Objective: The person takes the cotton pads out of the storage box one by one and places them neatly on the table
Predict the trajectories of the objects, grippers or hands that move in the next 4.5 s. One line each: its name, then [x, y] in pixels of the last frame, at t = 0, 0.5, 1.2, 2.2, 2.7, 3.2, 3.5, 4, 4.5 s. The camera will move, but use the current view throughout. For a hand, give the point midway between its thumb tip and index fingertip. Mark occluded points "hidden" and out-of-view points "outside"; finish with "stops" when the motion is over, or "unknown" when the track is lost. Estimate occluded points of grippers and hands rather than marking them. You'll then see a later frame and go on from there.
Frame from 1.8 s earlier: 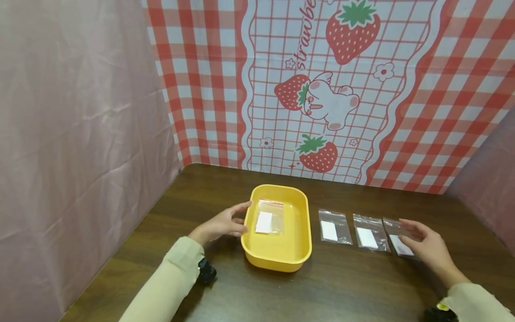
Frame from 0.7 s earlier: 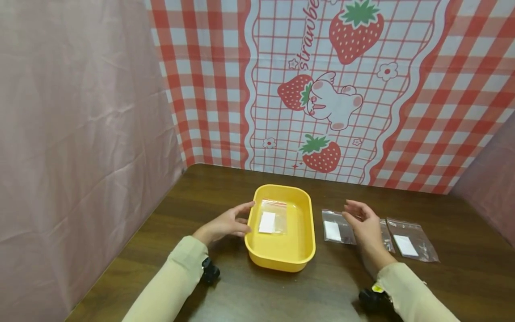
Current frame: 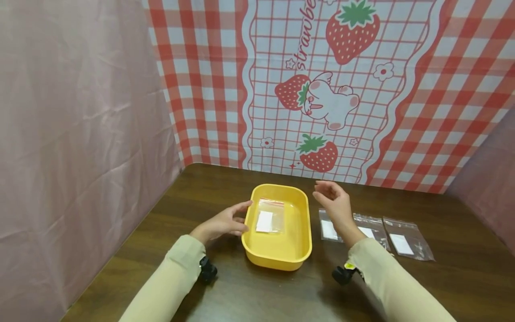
cotton pad in clear zip bag: [269, 217] [269, 217] [269, 217] [267, 217] [267, 212] [268, 203] [272, 199] [281, 203] [298, 211]
right hand: [319, 187] [300, 177] [276, 182] [272, 219] [272, 213] [272, 203] [277, 200] [285, 202] [303, 210]

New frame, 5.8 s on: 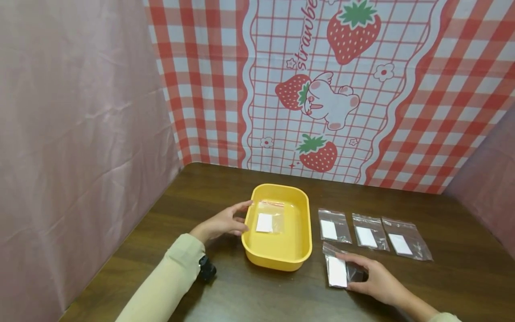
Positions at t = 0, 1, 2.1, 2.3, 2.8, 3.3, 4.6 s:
cotton pad in clear zip bag: [340, 268] [335, 273] [328, 271] stops
right hand: [343, 268] [340, 268] [323, 221] [317, 214] [302, 200] [290, 194] [267, 206]

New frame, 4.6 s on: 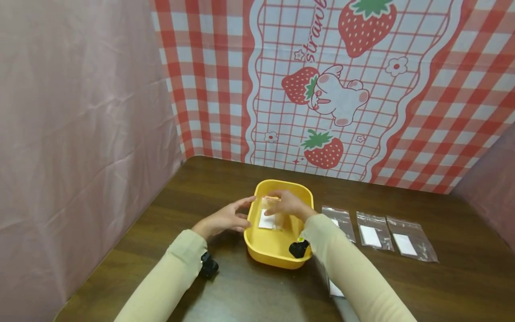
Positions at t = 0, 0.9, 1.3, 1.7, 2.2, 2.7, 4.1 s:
cotton pad in clear zip bag: [270, 216] [272, 211] [273, 203] [276, 197] [286, 201] [304, 218] [388, 277]
right hand: [271, 203] [274, 213] [276, 204] [278, 197] [287, 199] [304, 217] [384, 276]

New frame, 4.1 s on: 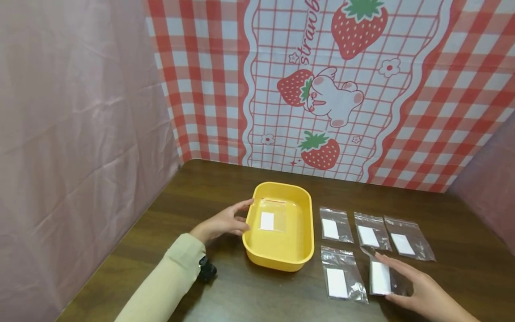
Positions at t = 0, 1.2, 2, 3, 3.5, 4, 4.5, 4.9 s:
cotton pad in clear zip bag: [384, 276] [382, 278] [381, 265] stops
right hand: [382, 275] [380, 275] [367, 241] [330, 220] [313, 207] [297, 193] [286, 178] [277, 181]

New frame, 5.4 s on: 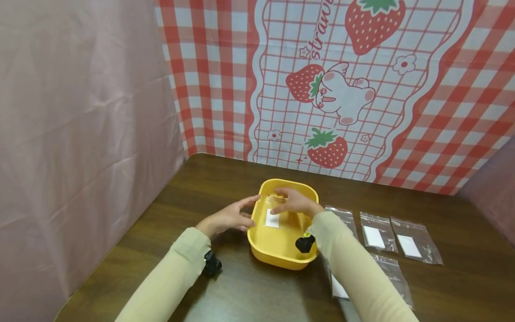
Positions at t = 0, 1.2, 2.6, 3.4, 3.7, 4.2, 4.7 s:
cotton pad in clear zip bag: [276, 215] [277, 209] [294, 201] [329, 223] [353, 238] [406, 273] hidden
right hand: [277, 201] [282, 205] [303, 195] [339, 217] [364, 236] [420, 276] unknown

